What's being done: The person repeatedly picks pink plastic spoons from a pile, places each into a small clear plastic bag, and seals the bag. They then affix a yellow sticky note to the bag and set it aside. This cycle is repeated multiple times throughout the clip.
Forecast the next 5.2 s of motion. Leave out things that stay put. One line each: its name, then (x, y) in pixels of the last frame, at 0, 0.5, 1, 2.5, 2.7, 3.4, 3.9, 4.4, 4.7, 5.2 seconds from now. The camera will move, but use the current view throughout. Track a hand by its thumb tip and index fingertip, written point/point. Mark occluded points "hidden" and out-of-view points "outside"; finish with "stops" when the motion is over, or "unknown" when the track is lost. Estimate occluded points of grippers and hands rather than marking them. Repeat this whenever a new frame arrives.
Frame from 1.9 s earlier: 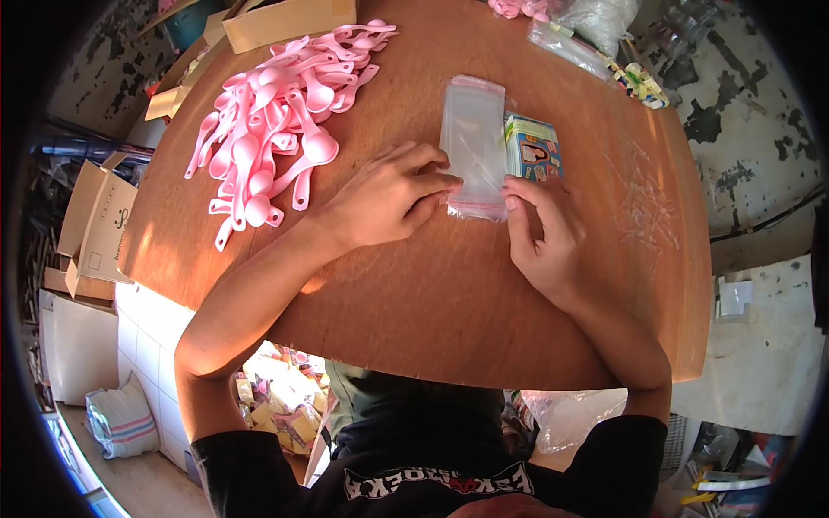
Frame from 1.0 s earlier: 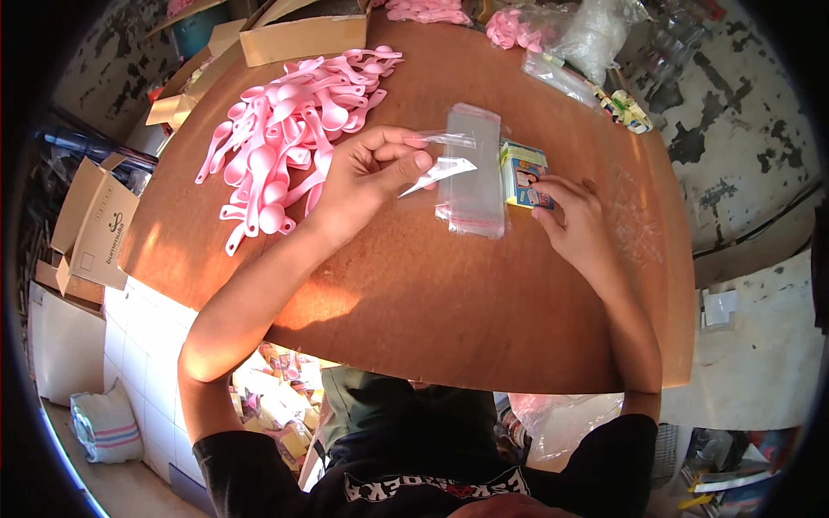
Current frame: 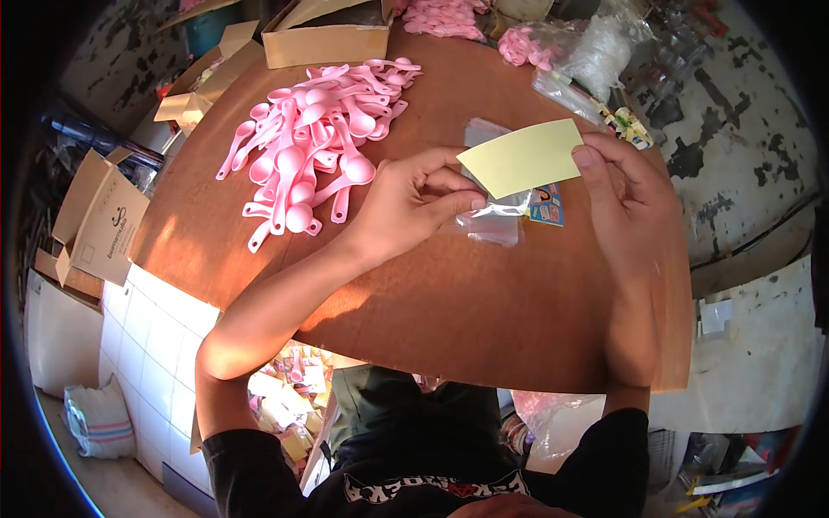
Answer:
clear plastic bag: (492, 197) (528, 143) (589, 114) (541, 41) (557, 44) (545, 97) (569, 142) (568, 140) (568, 145) (580, 170)
blue printed card with yellow back: (522, 158) (563, 166) (629, 147) (469, 121) (486, 125) (485, 160) (507, 195) (508, 198) (522, 194) (580, 209)
pink plastic spoon: (350, 150) (350, 150) hidden (368, 167) (409, 152) (597, 112) (631, 106) (610, 121) (602, 140) (591, 165)
left hand: (477, 198)/(480, 159) (546, 165)/(548, 120) (604, 158)/(612, 99) (519, 78)/(552, 21) (524, 86)/(554, 27) (527, 126)/(545, 69) (552, 179)/(572, 125) (556, 185)/(574, 133) (566, 190)/(583, 128) (575, 159)/(574, 101)
right hand: (586, 150)/(586, 140) (604, 148)/(602, 135) (664, 141)/(664, 130) (370, 152)/(369, 139) (343, 131)/(344, 117) (597, 107)/(612, 68) (641, 104)/(656, 76) (627, 100)/(632, 76) (619, 111)/(613, 91) (591, 128)/(584, 104)

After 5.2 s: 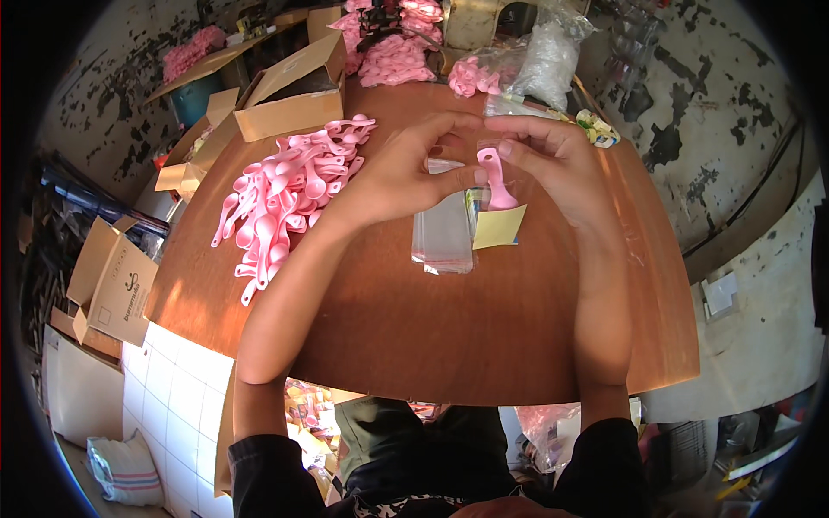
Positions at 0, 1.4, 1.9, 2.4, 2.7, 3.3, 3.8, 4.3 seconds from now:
clear plastic bag: (496, 188) (472, 222) (471, 184) (474, 189) (473, 205) (488, 187) (501, 174) (487, 176)
blue printed card with yellow back: (497, 225) (431, 253) (451, 231) (447, 236) (452, 245) (488, 219) (491, 204) (485, 198)
pink plastic spoon: (495, 181) (474, 207) (464, 161) (466, 172) (477, 188) (488, 192) (483, 166) (480, 156)
left hand: (484, 180)/(479, 125) (481, 193)/(491, 180) (476, 132)/(483, 121) (478, 145)/(485, 129) (486, 165)/(487, 154) (487, 223)/(495, 154) (483, 184)/(489, 166) (466, 136)/(475, 134)
right hand: (497, 146)/(489, 125) (522, 168)/(525, 162) (622, 178)/(612, 181) (603, 215)/(600, 206) (501, 149)/(494, 144) (509, 139)/(508, 141) (519, 151)/(511, 134) (509, 143)/(505, 138)

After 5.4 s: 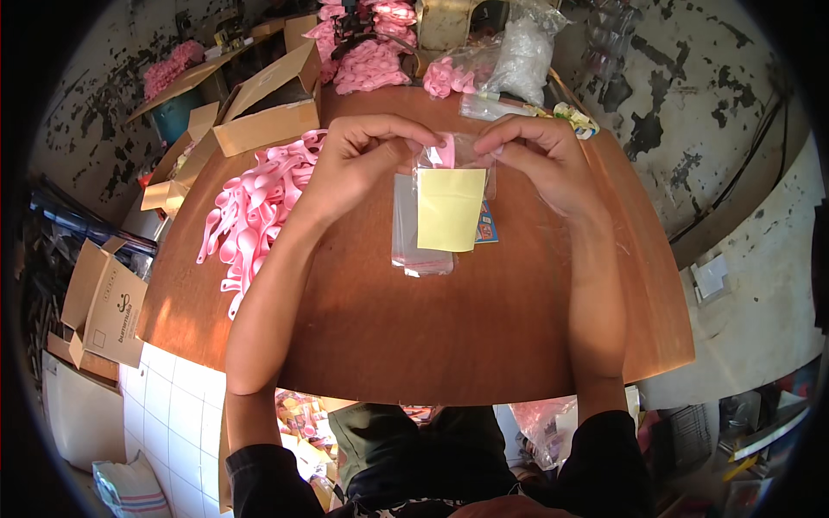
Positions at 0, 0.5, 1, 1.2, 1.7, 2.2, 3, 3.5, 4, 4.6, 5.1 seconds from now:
clear plastic bag: (452, 181) (446, 184) (446, 178) (417, 301) hidden hidden hidden hidden hidden hidden hidden
blue printed card with yellow back: (449, 208) (444, 208) (445, 201) (413, 317) hidden hidden hidden hidden hidden hidden hidden
pink plastic spoon: (444, 155) (442, 154) (443, 144) (411, 269) hidden hidden hidden hidden hidden hidden hidden
clear plastic bag: hidden hidden hidden (423, 215) (423, 215) (423, 215) (423, 215) (419, 240) (412, 242) (400, 228) (391, 225)
blue printed card with yellow back: (484, 225) (484, 225) (484, 225) (484, 225) (484, 225) (484, 225) (484, 225) (484, 225) (484, 225) (467, 222) (465, 212)
left hand: (405, 146)/(435, 141) (429, 148)/(434, 144) (426, 183)/(431, 129) (376, 304)/(385, 250) (270, 419)/(270, 413) (244, 399)/(224, 394) (397, 219)/(394, 197) (421, 228)/(440, 228) (403, 211)/(419, 207) (407, 224)/(419, 208) (392, 213)/(398, 193)
right hand: (494, 149)/(477, 146) (475, 159)/(471, 148) (476, 183)/(473, 136) (515, 153)/(516, 107) (536, 129)/(528, 95) (430, 269)/(425, 243) (432, 295)/(434, 253) (429, 318)/(419, 272) (482, 240)/(476, 220) (483, 235)/(483, 226) (490, 237)/(487, 226)

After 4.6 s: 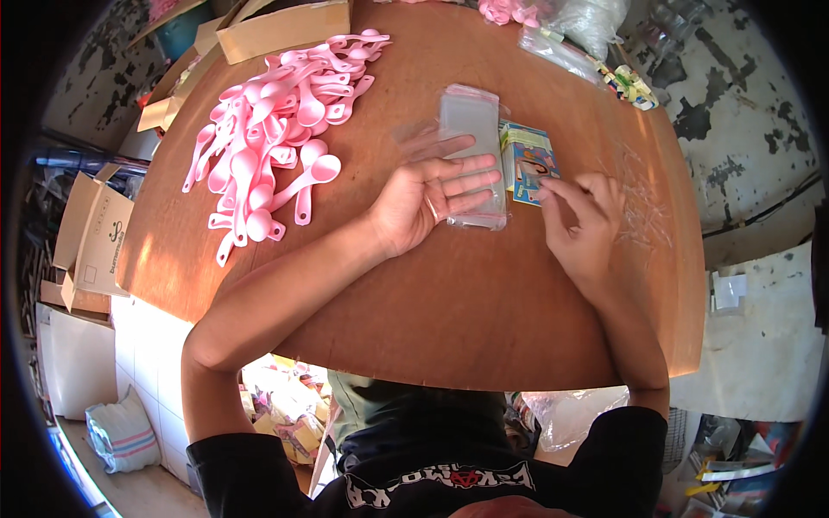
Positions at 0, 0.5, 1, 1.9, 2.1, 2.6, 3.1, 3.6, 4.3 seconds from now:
clear plastic bag: (443, 162) (432, 156) (430, 149) (466, 176) (472, 190) (465, 177) (457, 154) (471, 196) (492, 222)
blue printed card with yellow back: (534, 174) (533, 161) (516, 180) (485, 190) (486, 190) (478, 181) (491, 187) (485, 200) (481, 196)
left hand: (461, 161)/(472, 142) (443, 144)/(449, 120) (437, 134)/(440, 108) (490, 183)/(495, 145) (482, 168)/(492, 144) (484, 180)/(499, 171) (510, 219)/(527, 223) (482, 182)/(506, 180) (506, 206)/(528, 202)
right hand: (549, 194)/(553, 184) (557, 198)/(556, 184) (525, 214)/(540, 181) (500, 232)/(504, 211) (502, 229)/(508, 210) (511, 224)/(511, 209) (514, 227)/(505, 216) (513, 229)/(503, 222) (505, 239)/(501, 223)

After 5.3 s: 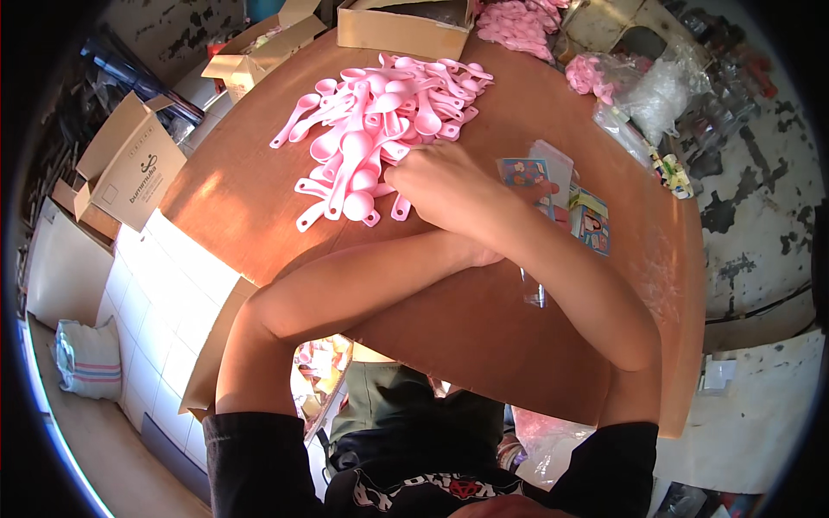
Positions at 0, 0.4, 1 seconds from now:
clear plastic bag: (531, 240) (534, 245) (518, 207)
blue printed card with yellow back: (526, 184) (527, 179) (496, 161)
pink plastic spoon: (385, 189) (397, 185) (586, 320)
left hand: (548, 182)/(559, 192) (548, 180)/(557, 189) (507, 141)/(523, 153)
right hand: (413, 185)/(401, 183) (436, 188)/(409, 172) (615, 271)/(595, 279)

